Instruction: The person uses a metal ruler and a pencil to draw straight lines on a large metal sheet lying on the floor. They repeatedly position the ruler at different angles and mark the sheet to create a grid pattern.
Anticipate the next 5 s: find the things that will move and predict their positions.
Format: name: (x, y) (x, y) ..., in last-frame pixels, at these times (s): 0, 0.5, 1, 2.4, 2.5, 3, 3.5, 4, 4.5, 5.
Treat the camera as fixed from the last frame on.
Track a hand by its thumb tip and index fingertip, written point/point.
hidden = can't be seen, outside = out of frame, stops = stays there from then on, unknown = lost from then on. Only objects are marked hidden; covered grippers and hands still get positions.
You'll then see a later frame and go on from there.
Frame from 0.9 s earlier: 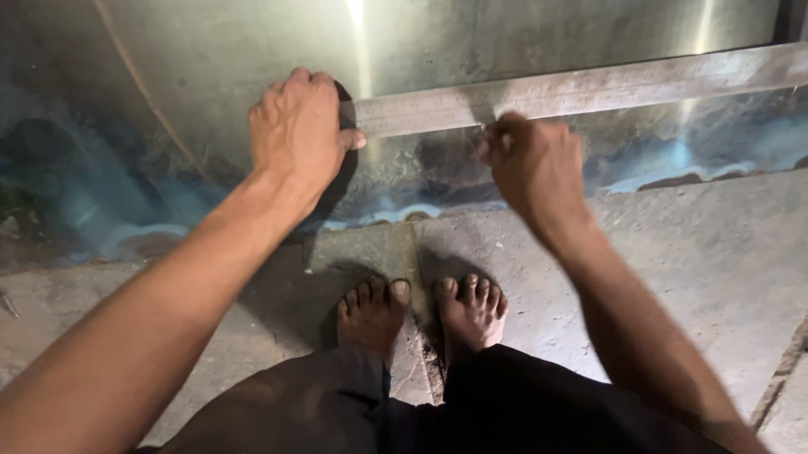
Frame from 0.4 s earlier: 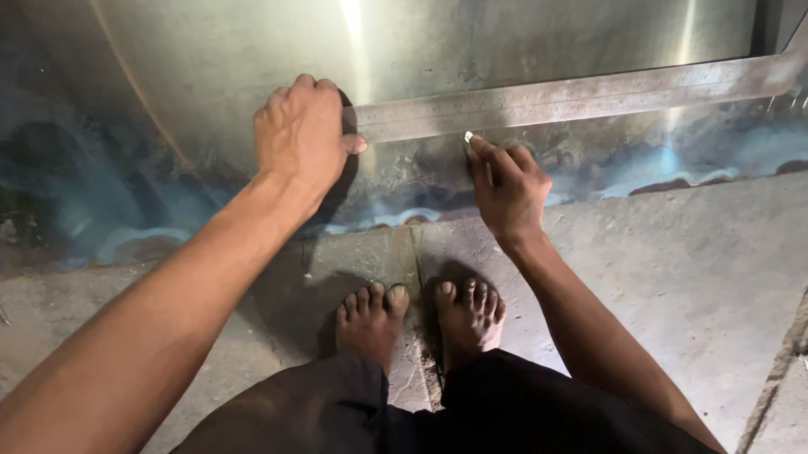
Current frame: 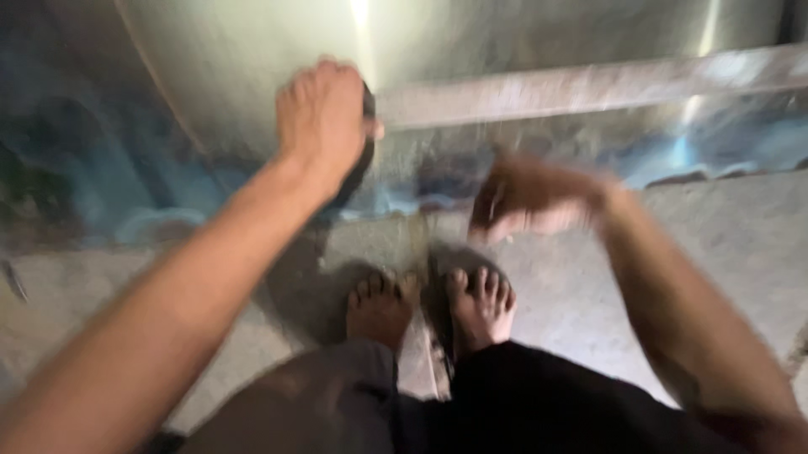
L-shaped metal ruler: (581, 90) (579, 85) (574, 86) (579, 81) (574, 83) (243, 131) (218, 133) (217, 128) (196, 128) (235, 126)
small white marking chalk: (482, 126) (478, 126) (464, 127) (437, 220) (430, 212) (392, 166) (351, 116) (351, 110) (328, 74) (184, 183)
left hand: (379, 125)/(351, 94) (380, 130)/(350, 97) (380, 119)/(353, 91) (378, 132)/(352, 94) (381, 119)/(359, 90) (69, 164)/(19, 135) (50, 163)/(5, 121) (58, 156)/outside (59, 169)/(14, 124) (77, 167)/(45, 141)
right hand: (481, 195)/(476, 191) (485, 132)/(485, 121) (472, 136)/(472, 128) (419, 219)/(425, 205) (469, 150)/(450, 169) (385, 116)/(396, 80) (350, 141)/(364, 87) (351, 135)/(365, 78) (326, 108)/(320, 44) (193, 187)/(188, 173)

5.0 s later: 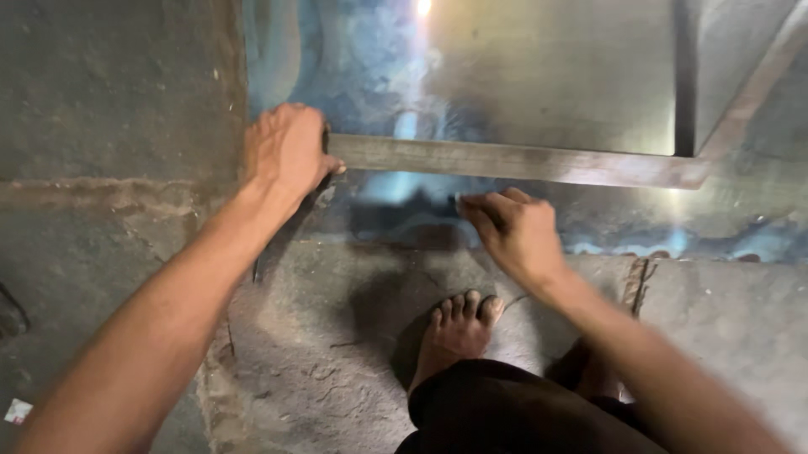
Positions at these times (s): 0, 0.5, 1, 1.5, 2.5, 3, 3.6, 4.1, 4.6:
L-shaped metal ruler: (499, 160) (489, 160) (493, 158) (499, 156) outside hidden hidden hidden hidden
small white marking chalk: (460, 201) (455, 181) (438, 180) (476, 235) (616, 57) outside outside outside outside
left hand: (338, 168)/(319, 140) (343, 169)/(322, 140) (341, 165)/(320, 139) (342, 169)/(323, 134) (201, 94)/(157, 97) outside outside outside outside
right hand: (471, 205)/(464, 193) (457, 184)/(461, 176) (438, 184)/(442, 174) (463, 231)/(457, 211) (617, 51)/(640, 34) outside outside outside outside

